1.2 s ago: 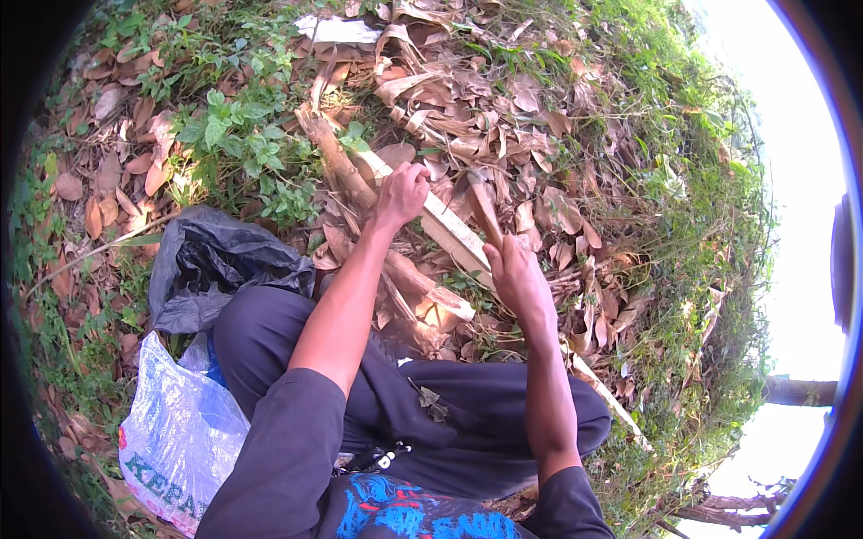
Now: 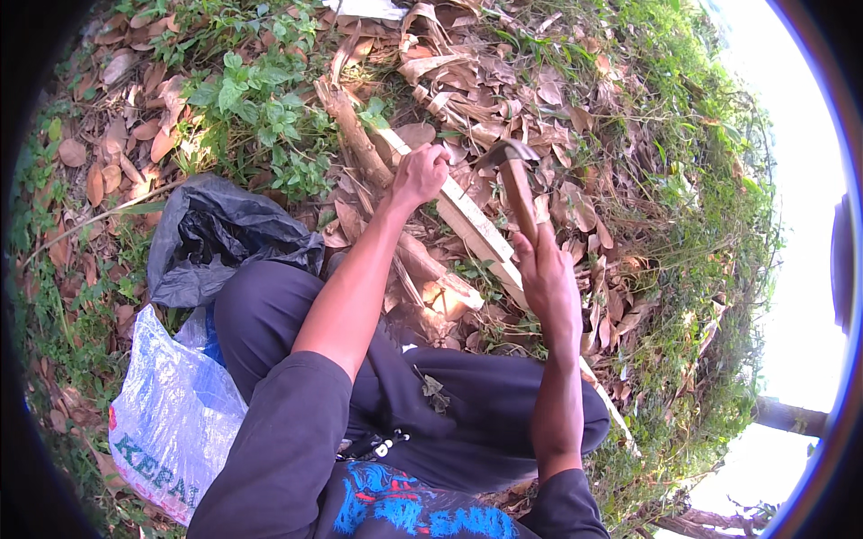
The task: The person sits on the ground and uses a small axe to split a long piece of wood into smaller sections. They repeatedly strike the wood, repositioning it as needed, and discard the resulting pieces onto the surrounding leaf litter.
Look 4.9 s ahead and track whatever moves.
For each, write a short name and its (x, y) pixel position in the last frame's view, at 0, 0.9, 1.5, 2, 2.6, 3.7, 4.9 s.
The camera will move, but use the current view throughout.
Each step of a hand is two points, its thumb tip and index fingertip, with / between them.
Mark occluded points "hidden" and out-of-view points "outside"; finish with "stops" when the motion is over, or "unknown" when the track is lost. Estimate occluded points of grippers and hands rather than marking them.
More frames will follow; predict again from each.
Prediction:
claw hammer with wooden handle: (520, 198) (507, 206) (512, 214) (509, 211) (525, 202) (539, 202) (565, 181)
right hand: (521, 234)/(531, 248) (515, 228)/(528, 241) (513, 238)/(526, 250) (512, 237)/(527, 247) (524, 228)/(537, 246) (535, 228)/(544, 245) (546, 211)/(553, 226)

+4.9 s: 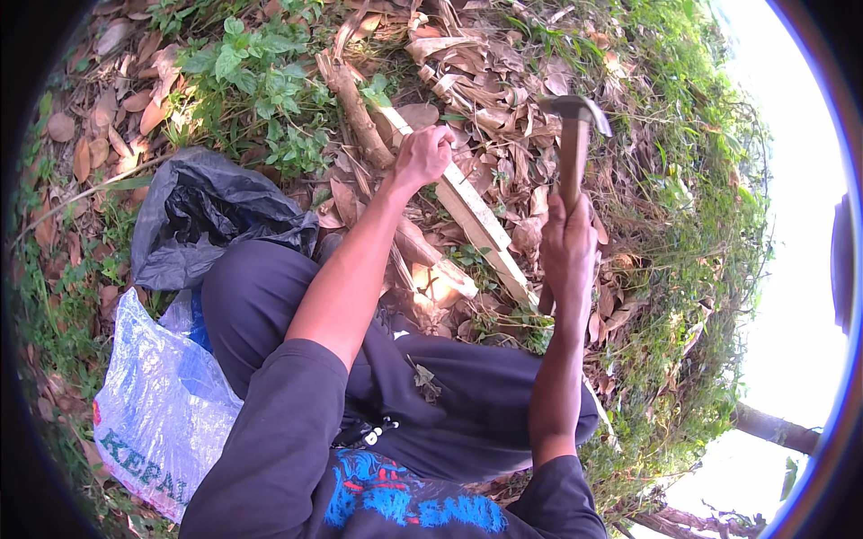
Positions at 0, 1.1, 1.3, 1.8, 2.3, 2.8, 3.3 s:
claw hammer with wooden handle: (570, 172) (544, 177) (514, 190) (526, 196) (523, 198) (522, 196) (513, 200)
right hand: (549, 201)/(554, 217) (522, 216)/(535, 231) (516, 218)/(526, 230) (527, 221)/(538, 236) (520, 220)/(529, 237) (523, 225)/(536, 241) (511, 225)/(520, 235)

